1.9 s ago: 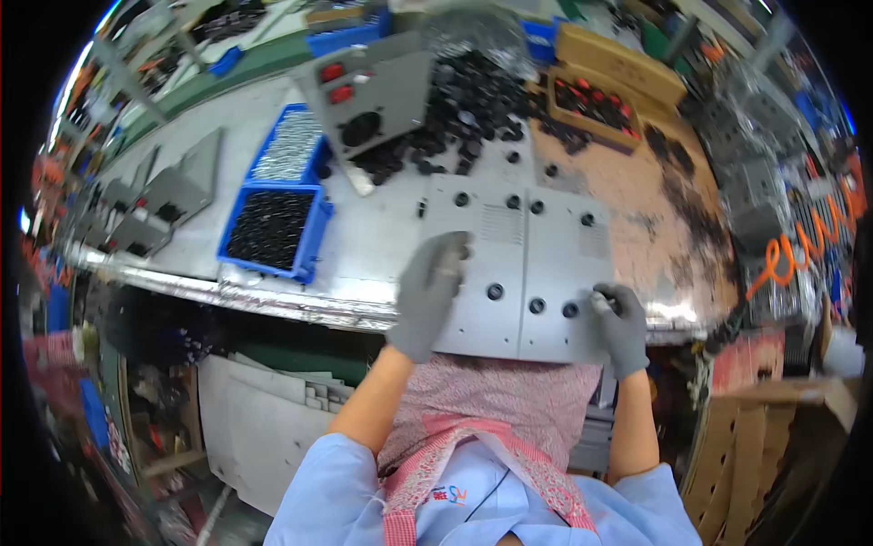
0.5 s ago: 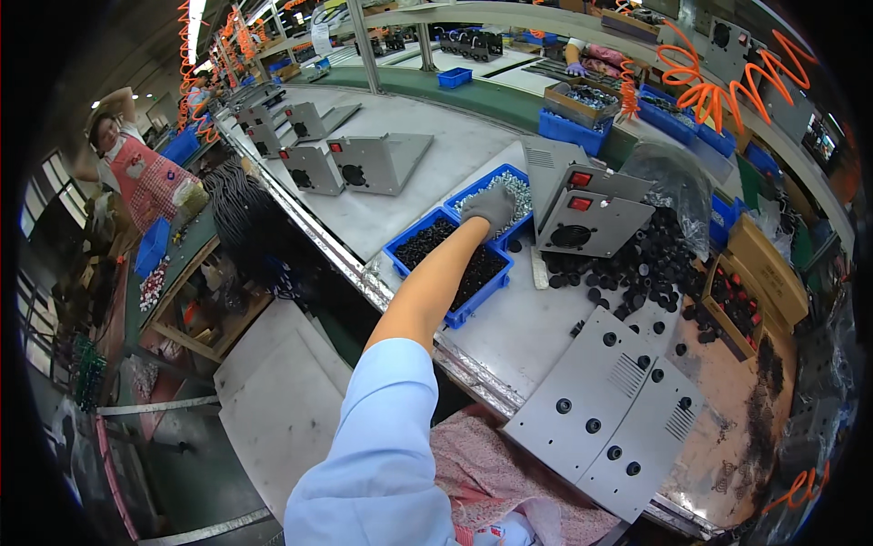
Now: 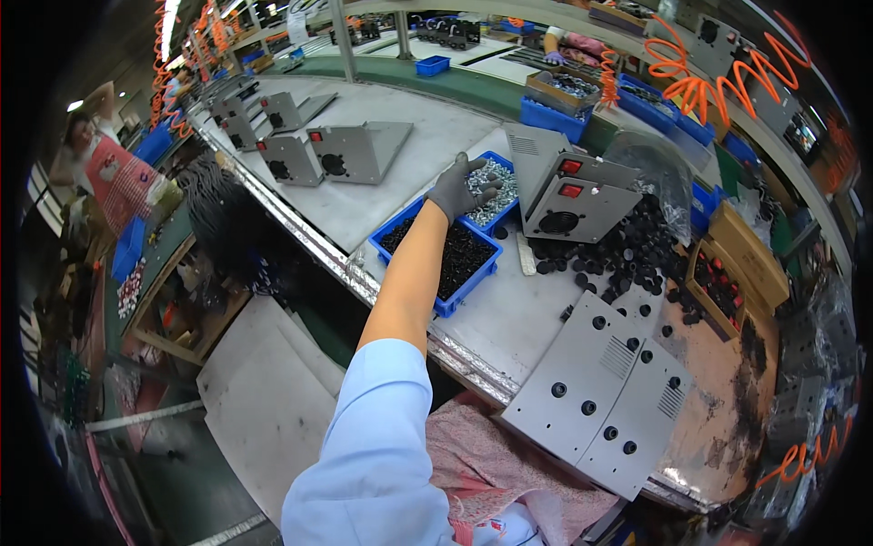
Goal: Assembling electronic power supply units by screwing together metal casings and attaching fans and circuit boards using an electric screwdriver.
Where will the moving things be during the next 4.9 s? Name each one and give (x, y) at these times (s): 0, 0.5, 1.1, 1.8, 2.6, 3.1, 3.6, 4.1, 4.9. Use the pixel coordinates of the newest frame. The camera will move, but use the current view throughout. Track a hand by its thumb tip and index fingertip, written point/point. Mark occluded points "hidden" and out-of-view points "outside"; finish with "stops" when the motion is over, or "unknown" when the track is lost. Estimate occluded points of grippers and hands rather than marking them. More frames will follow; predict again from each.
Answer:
pneumatic screwdriver with green collar: hidden hidden outside (729, 498) (698, 475) (711, 414) (691, 315) (660, 260) (681, 280)
left hand: (463, 155)/(485, 162) (476, 167)/(480, 166) (488, 184)/(495, 183) (602, 404)/(605, 421) (595, 393)/(600, 421) (587, 338)/(585, 313) (586, 296)/(581, 282) (590, 313)/(584, 300) (591, 311)/(586, 299)

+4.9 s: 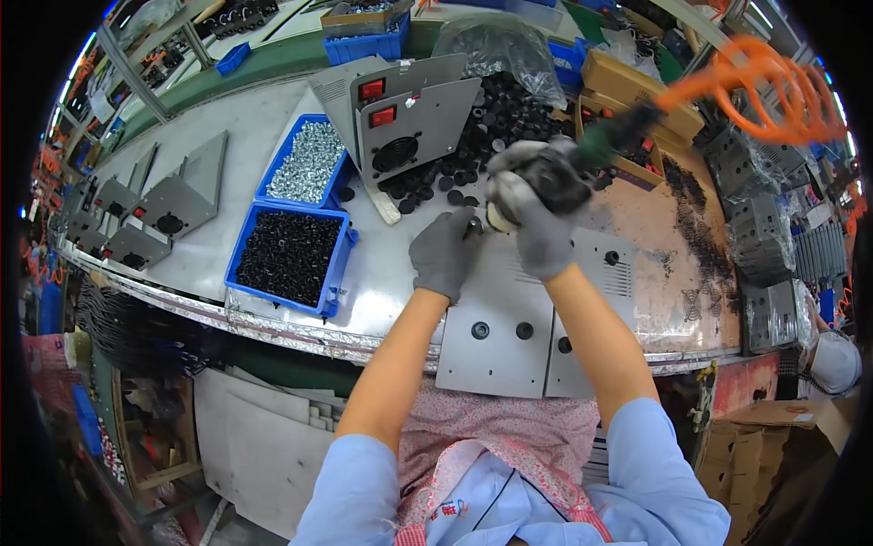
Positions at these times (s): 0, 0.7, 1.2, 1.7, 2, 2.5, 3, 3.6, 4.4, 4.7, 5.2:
pneumatic screwdriver with green collar: (559, 175) (720, 409) (718, 411) (709, 412) (704, 413) (707, 395) (702, 380) (683, 256) (613, 186) (704, 333) (731, 418)
handful of small silver screws: hidden (511, 329) hidden hidden hidden hidden hidden hidden hidden hidden (540, 333)
left hand: (481, 227)/(470, 216) (527, 298)/(539, 294) (544, 313)/(549, 308) (545, 310)/(559, 325) (545, 298)/(561, 322) (553, 293)/(567, 313) (560, 289)/(566, 301) (545, 242)/(543, 229) (549, 246)/(539, 237) (511, 189)/(518, 198) (554, 305)/(569, 296)
right hand: (506, 179)/(510, 149) (691, 439)/(720, 357) (693, 436)/(720, 358) (680, 428)/(711, 359) (673, 451)/(707, 369) (691, 437)/(711, 353) (681, 401)/(704, 338) (626, 228)/(637, 198) (576, 192)/(584, 172) (654, 308)/(675, 272) (708, 437)/(736, 367)

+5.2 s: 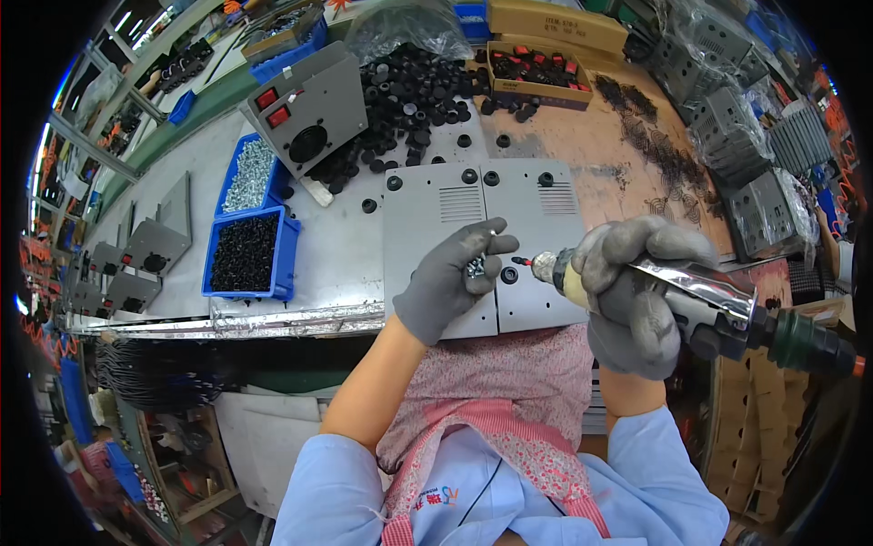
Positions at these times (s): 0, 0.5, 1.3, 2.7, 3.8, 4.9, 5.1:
pneumatic screwdriver with green collar: (682, 300) (676, 308) (688, 256) (566, 111) (699, 320) (706, 214) (657, 158)
handful of small silver screws: (476, 268) (487, 289) hidden hidden hidden hidden hidden
left hand: (480, 235)/(499, 225) (500, 242)/(517, 249) (488, 188)/(474, 170) (498, 181)/(491, 172) (518, 233)/(539, 279) (560, 179)/(550, 174) (562, 182)/(553, 177)
right hand: (652, 332)/(668, 230) (639, 350)/(660, 234) (658, 267)/(675, 192) (519, 113)/(524, 96) (662, 351)/(683, 260) (662, 181)/(673, 151) (611, 135)/(619, 121)

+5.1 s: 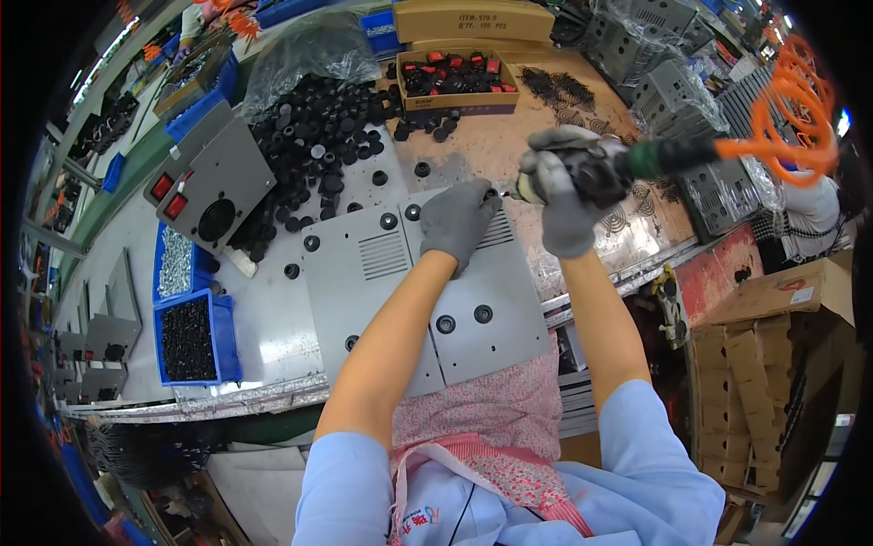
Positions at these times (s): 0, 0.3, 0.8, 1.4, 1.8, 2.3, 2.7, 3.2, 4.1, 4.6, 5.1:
pneumatic screwdriver with green collar: (597, 175) (550, 129) (514, 127) (619, 312) (593, 372) (602, 402) (643, 447) (681, 411) (652, 361) (648, 360) (644, 351)
left hand: (493, 202)/(483, 197) (495, 204)/(487, 196) (480, 203)/(465, 199) (435, 227)/(450, 225) (451, 314)/(461, 313) (449, 327)/(474, 314) (462, 319)/(471, 346) (478, 321)/(468, 296) (542, 349)/(533, 332) (543, 348)/(534, 334) (537, 342)/(535, 320)
right hand: (538, 156)/(547, 136) (503, 134)/(511, 115) (481, 136)/(499, 111) (553, 331)/(568, 301) (525, 382)/(554, 343) (532, 410)/(557, 377) (565, 460)/(592, 388) (659, 429)/(688, 349) (608, 352)/(615, 303) (598, 350)/(606, 307) (572, 338)/(588, 310)

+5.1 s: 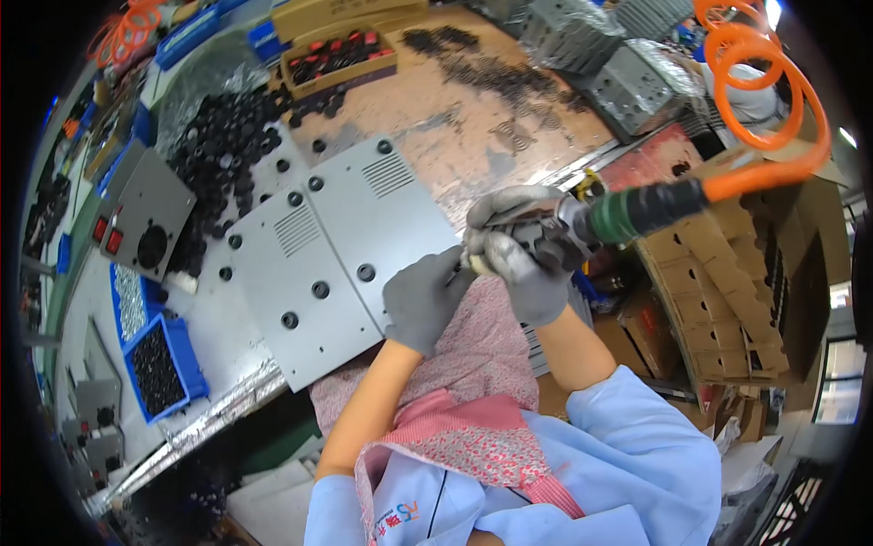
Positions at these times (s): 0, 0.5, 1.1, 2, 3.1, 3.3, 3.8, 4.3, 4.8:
pneumatic screwdriver with green collar: (559, 236) (562, 299) (496, 297) (533, 326) (459, 298) (455, 295) (447, 297) (486, 342) (482, 368)
handful of small silver screws: hidden (409, 318) hidden hidden hidden hidden hidden (371, 325) (373, 351)
left hand: (465, 271)/(457, 251) (401, 283)/(426, 276) (375, 298)/(396, 296) (371, 299)/(394, 295) (401, 324)/(386, 307) (400, 324)/(386, 307) (391, 316)/(377, 295) (341, 301)/(376, 284) (361, 315)/(391, 313)
right hand: (477, 243)/(483, 211) (479, 312)/(490, 255) (425, 325)/(431, 281) (446, 352)/(448, 283) (397, 320)/(394, 270) (384, 323)/(374, 284) (379, 323)/(372, 266) (457, 367)/(439, 270) (457, 399)/(442, 295)

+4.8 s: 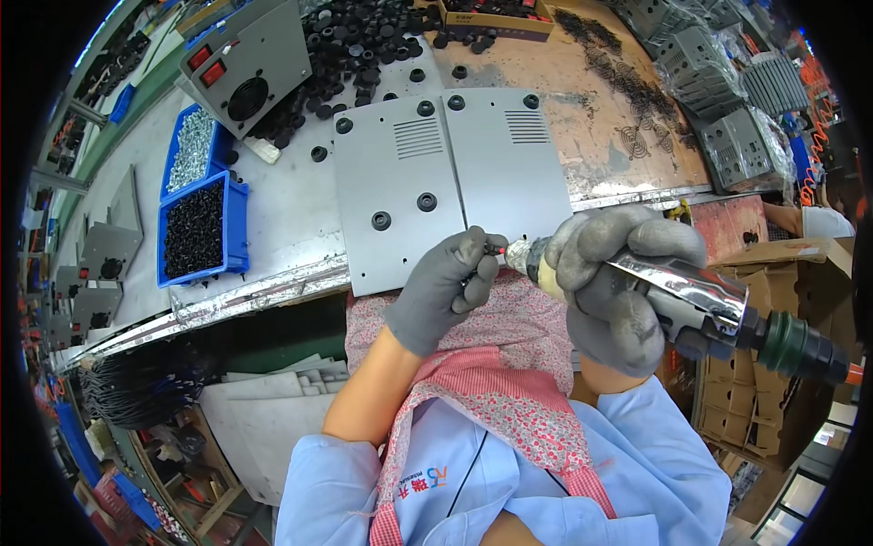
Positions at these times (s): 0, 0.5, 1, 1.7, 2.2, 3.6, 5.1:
pneumatic screwdriver with green collar: (671, 300) (670, 305) (656, 284) (459, 253) (546, 235) (593, 285) (555, 278)
left hand: (475, 237)/(499, 249) (471, 230)/(484, 236) (457, 241)/(447, 220) (450, 272)/(435, 257) (482, 257)/(458, 221) (439, 263)/(452, 273) (414, 284)/(399, 262)
right hand: (634, 326)/(654, 227) (635, 342)/(661, 232) (610, 319)/(628, 214) (437, 274)/(448, 230) (486, 253)/(503, 206) (512, 291)/(530, 251) (510, 289)/(512, 207)

